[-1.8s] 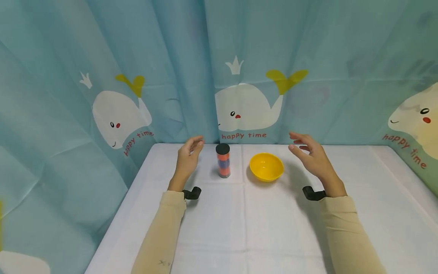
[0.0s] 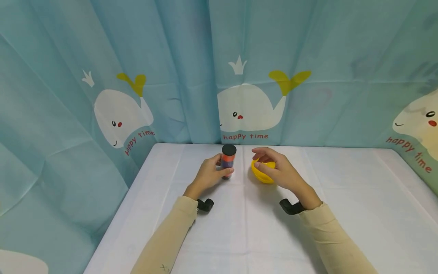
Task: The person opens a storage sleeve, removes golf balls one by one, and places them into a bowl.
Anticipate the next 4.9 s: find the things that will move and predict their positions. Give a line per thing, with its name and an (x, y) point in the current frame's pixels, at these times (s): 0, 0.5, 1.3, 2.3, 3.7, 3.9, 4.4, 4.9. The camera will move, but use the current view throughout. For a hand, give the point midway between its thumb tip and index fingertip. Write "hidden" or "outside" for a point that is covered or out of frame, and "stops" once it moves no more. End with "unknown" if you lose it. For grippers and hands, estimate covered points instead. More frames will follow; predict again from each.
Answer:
clear plastic tube: (227, 163) (236, 162) (239, 162) (240, 161) (240, 162) (234, 158) (227, 153) (222, 150)
black round cap: (229, 149) (243, 153) (254, 155) (256, 153) (263, 151) (262, 153) (254, 155) (241, 164)
orange golf ball: (228, 158) (239, 159) (246, 159) (248, 157) (247, 158) (241, 153) (233, 147) (228, 144)
blue golf ball: (227, 164) (233, 164) (237, 164) (239, 163) (238, 164) (232, 159) (225, 154) (220, 152)
orange golf ball: (227, 172) (228, 169) (229, 168) (229, 167) (229, 167) (224, 164) (217, 160) (213, 158)
left hand: (231, 164) (238, 165) (243, 166) (243, 164) (241, 164) (236, 160) (228, 154) (223, 151)
right hand: (254, 159) (251, 157) (251, 155) (253, 153) (268, 148) (267, 149) (259, 155) (247, 167)

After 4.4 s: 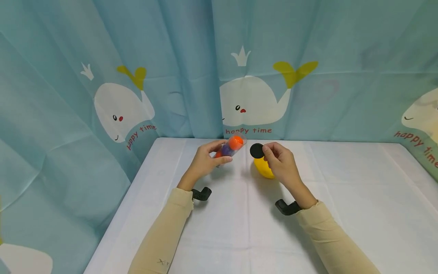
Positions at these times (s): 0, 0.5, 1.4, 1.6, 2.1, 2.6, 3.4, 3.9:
black round cap: (257, 151) (244, 160) (240, 178) stops
orange golf ball: (235, 142) (230, 139) (232, 140) (232, 141) (234, 143) (238, 146) (242, 148) (246, 150)
right hand: (262, 150) (250, 163) (244, 180) (245, 180) (246, 176) (258, 160) (271, 152) (273, 148)

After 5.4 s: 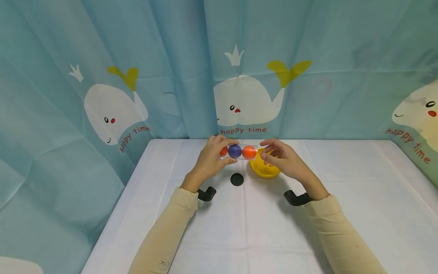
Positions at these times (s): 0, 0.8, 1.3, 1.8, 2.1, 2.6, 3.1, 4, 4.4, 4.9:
orange golf ball: (249, 152) (255, 153) (259, 153) (261, 154) (262, 155) (263, 154) (263, 153) (266, 151) (270, 150) (274, 150)
blue golf ball: (235, 151) (241, 152) (245, 152) (246, 152) (247, 152) (248, 152) (247, 151) (241, 151) stops
orange golf ball: (224, 151) (228, 151) (230, 151) (232, 151) (233, 151) (233, 151) (233, 151) (227, 150) stops
right hand: (261, 151) (259, 155) (259, 156) (259, 158) (260, 157) (261, 157) (262, 156) (265, 153) (270, 151) (273, 151)

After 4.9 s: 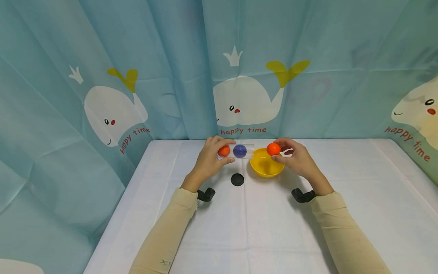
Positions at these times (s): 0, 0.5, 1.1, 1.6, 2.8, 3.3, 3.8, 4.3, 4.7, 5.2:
orange golf ball: (274, 149) (274, 152) (272, 156) (270, 158) (267, 169) stops
blue golf ball: (240, 151) (233, 150) (232, 151) (232, 152) (233, 151) (239, 152) (252, 154) (255, 154) (258, 154) (259, 155)
orange golf ball: (224, 151) (221, 151) (221, 152) (221, 152) (222, 152) (223, 152) (233, 152) (241, 153) (244, 152) (245, 152)
right hand: (273, 150) (274, 153) (272, 157) (271, 160) (276, 150) (266, 151) (257, 155) stops

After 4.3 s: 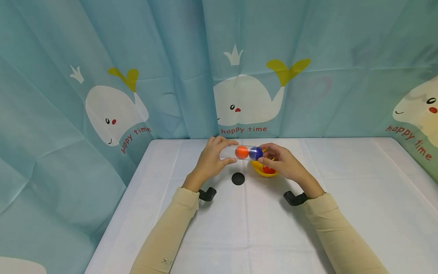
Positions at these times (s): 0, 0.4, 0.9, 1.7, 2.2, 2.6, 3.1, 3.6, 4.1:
blue golf ball: (256, 153) (259, 153) (260, 154) (260, 154) (263, 153) (265, 151) (269, 150) (273, 149) (273, 152)
orange golf ball: (242, 152) (244, 152) (246, 151) (243, 149) (233, 149) (222, 149) stops
right hand: (258, 155) (259, 156) (259, 156) (260, 156) (263, 155) (265, 154) (268, 152) (273, 150) (275, 153)

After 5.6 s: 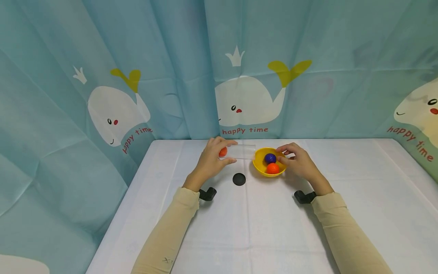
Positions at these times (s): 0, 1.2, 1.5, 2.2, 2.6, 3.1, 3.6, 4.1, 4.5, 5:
orange golf ball: (222, 151) (223, 151) (224, 151) (251, 153) (260, 153) (263, 153) (264, 153) (273, 149) (279, 148) (285, 150)
right hand: (277, 155) (273, 151) (266, 153) (258, 157) (259, 156) (260, 156) (263, 155) (270, 152) (277, 150) (283, 152)

